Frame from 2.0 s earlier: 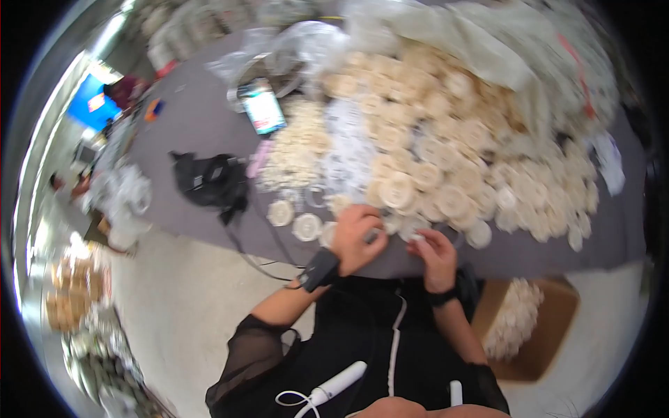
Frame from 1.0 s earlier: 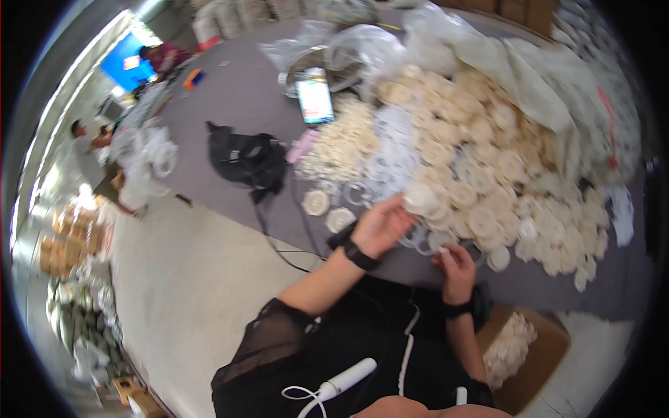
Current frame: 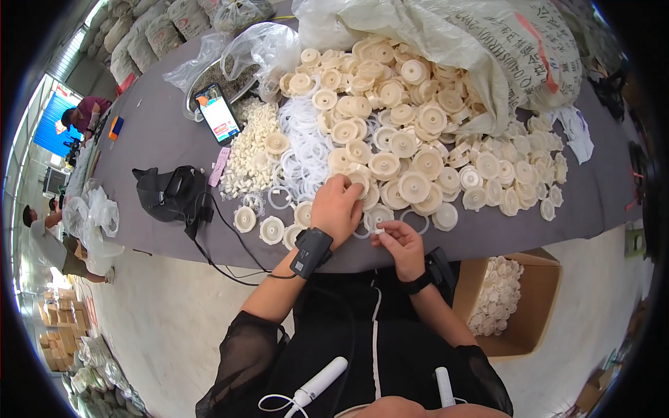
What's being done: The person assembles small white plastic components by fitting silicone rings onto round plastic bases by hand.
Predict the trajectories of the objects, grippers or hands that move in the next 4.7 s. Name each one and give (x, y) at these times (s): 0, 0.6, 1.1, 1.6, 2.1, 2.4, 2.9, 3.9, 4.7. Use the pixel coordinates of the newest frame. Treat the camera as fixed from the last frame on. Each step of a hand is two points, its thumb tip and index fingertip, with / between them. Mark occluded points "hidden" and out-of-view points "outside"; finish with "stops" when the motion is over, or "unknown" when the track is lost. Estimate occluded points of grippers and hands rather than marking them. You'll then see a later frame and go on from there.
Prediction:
small white plastic plug: (378, 231) (368, 229) (366, 227) (363, 226) (375, 231) (377, 231) (377, 232) (371, 217) (369, 222)
round cream plastic base: (358, 182) (349, 180) (350, 183) (346, 183) (351, 183) (352, 179) (329, 174) (362, 200) (362, 200)
left hand: (358, 202)/(360, 189) (350, 205)/(350, 194) (348, 198)/(351, 194) (342, 196)/(348, 193) (350, 203)/(347, 188) (357, 196)/(354, 174) (319, 175)/(333, 166) (346, 212)/(352, 206) (351, 218)/(356, 212)
right hand: (382, 235)/(379, 227) (372, 234)/(369, 224) (368, 232)/(365, 223) (365, 231)/(363, 222) (380, 235)/(376, 225) (381, 236)/(378, 226) (381, 236)/(378, 226) (374, 223)/(371, 211) (373, 228)/(370, 216)

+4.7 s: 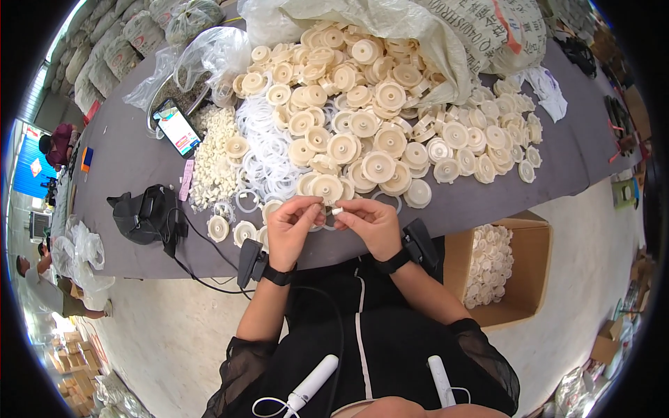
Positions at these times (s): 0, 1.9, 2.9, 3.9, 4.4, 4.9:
small white plastic plug: (337, 211) (363, 193) hidden hidden hidden hidden
round cream plastic base: hidden (284, 125) (342, 217) (358, 217) (324, 248) (327, 257)
left hand: (319, 210)/(323, 203) (280, 134)/(273, 132) (329, 232)/(319, 231) (234, 208)/(233, 207) (311, 236)/(311, 231) (314, 246)/(318, 243)
right hand: (342, 216)/(337, 204) (366, 202)/(364, 190) (346, 226)/(345, 204) (359, 216)/(350, 203) (337, 246)/(333, 236) (343, 253)/(333, 245)

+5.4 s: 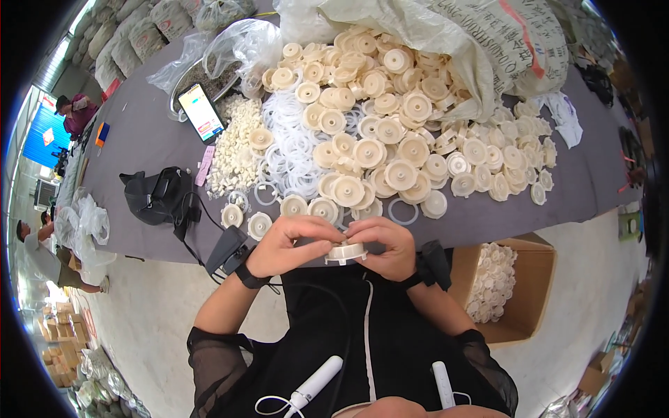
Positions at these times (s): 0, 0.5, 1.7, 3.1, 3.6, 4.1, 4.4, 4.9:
round cream plastic base: (346, 252) (352, 250) (352, 241) (350, 226) (356, 226) (356, 240) (356, 247) (364, 240)
translucent silicone ring: hidden hidden hidden (330, 235) (353, 228) (356, 238) (356, 245) (364, 240)
left hand: (330, 247)/(339, 240) (338, 252)/(345, 239) (344, 247)/(340, 230) (312, 228)/(310, 219) (338, 232)/(337, 228) (336, 233)/(336, 230) (343, 237)/(339, 231) (352, 248)/(346, 234)
right hand: (356, 254)/(353, 241) (358, 252)/(357, 241) (351, 247)/(358, 233) (358, 225)/(347, 208) (362, 231)/(355, 208) (366, 241)/(355, 226) (365, 233)/(356, 232) (383, 219)/(364, 223)

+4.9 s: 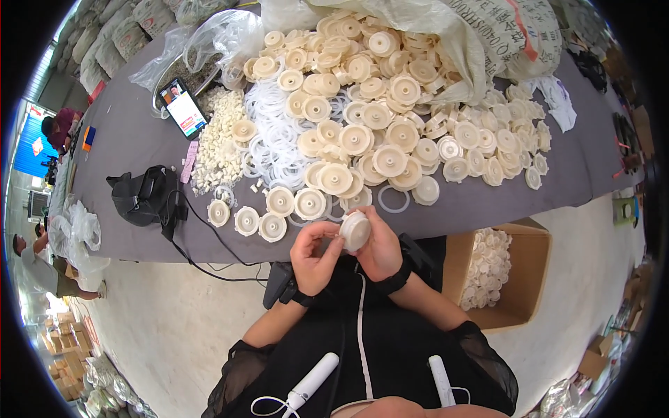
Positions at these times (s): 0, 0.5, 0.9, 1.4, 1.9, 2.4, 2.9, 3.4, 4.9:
round cream plastic base: (354, 231) (355, 221) (355, 211) (458, 185) (472, 188) stops
round cream plastic base: (334, 179) (334, 179) (334, 179) (334, 179) (336, 168) (368, 221) (347, 228) (354, 216) (356, 237)
translucent silicone ring: (354, 231) (349, 221) (347, 211) (455, 185) (471, 188) hidden hidden hidden hidden
translucent silicone ring: hidden hidden hidden hidden hidden hidden hidden (270, 145) (354, 234)
left hand: (342, 240)/(335, 225) (334, 233)/(325, 206) (341, 230)/(310, 189) (342, 224)/(345, 204) (336, 188)/(342, 171) (354, 232)/(352, 210) (259, 172)/(257, 165) (274, 142)/(278, 135) (343, 223)/(340, 212)
right hand: (373, 208)/(354, 213) (367, 215)/(356, 213) (364, 215)/(352, 204) (468, 188)/(466, 174) (470, 197)/(494, 178) (377, 222)/(375, 195) (351, 225)/(344, 215) (361, 218)/(352, 207) (367, 219)/(356, 222)

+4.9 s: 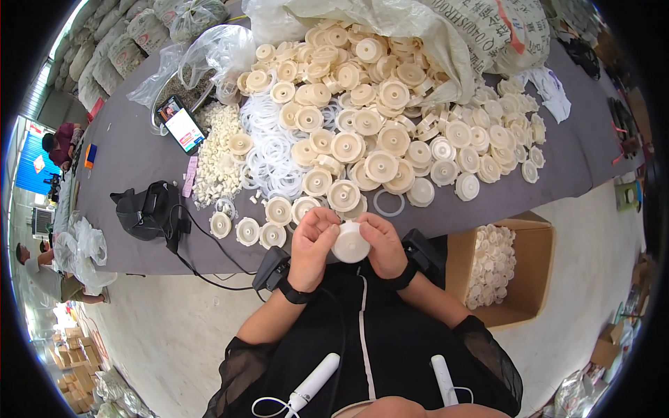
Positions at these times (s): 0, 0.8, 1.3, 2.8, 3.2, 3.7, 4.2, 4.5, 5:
round cream plastic base: (350, 242) (474, 201) (481, 194) stops
round cream plastic base: hidden hidden hidden (392, 196) (380, 209) (380, 216) (360, 209) stops
translucent silicone ring: (350, 239) (474, 201) hidden hidden hidden hidden hidden hidden hidden
translucent silicone ring: hidden hidden hidden (382, 218) (377, 214) (379, 217) (357, 210) (361, 212) (362, 213)
left hand: (338, 229)/(335, 219) (348, 230)/(348, 201) (319, 174)/(326, 155) (370, 212)/(371, 210) (363, 209)/(359, 206) (367, 208)/(365, 200) (355, 206)/(354, 188) (360, 210)/(353, 192) (354, 214)/(348, 197)
right hand: (361, 224)/(351, 228) (491, 208)/(484, 199) (501, 193)/(509, 182) (403, 204)/(403, 179) (388, 215)/(388, 187) (393, 212)/(387, 190) (381, 214)/(375, 195) (372, 219)/(377, 191) (377, 213)/(373, 200)

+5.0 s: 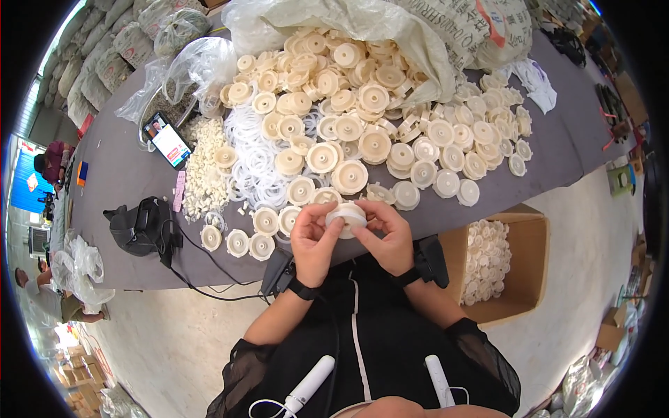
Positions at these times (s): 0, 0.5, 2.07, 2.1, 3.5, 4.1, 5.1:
round cream plastic base: (346, 219) (351, 235) (357, 241) (356, 241) (488, 182) stops
translucent silicone ring: (346, 219) (351, 235) (356, 243) (356, 243) (488, 183) hidden hidden
left hand: (338, 221)/(331, 205) (334, 222)/(330, 209) (342, 243)/(341, 229) (342, 242)/(342, 228) (357, 226)/(367, 205) (349, 228)/(346, 214) (226, 194)/(223, 188)
right hand: (361, 218)/(357, 206) (370, 220)/(360, 218) (368, 234)/(361, 232) (368, 232)/(362, 231) (492, 194)/(507, 182) (370, 222)/(368, 196) (365, 222)/(370, 202)

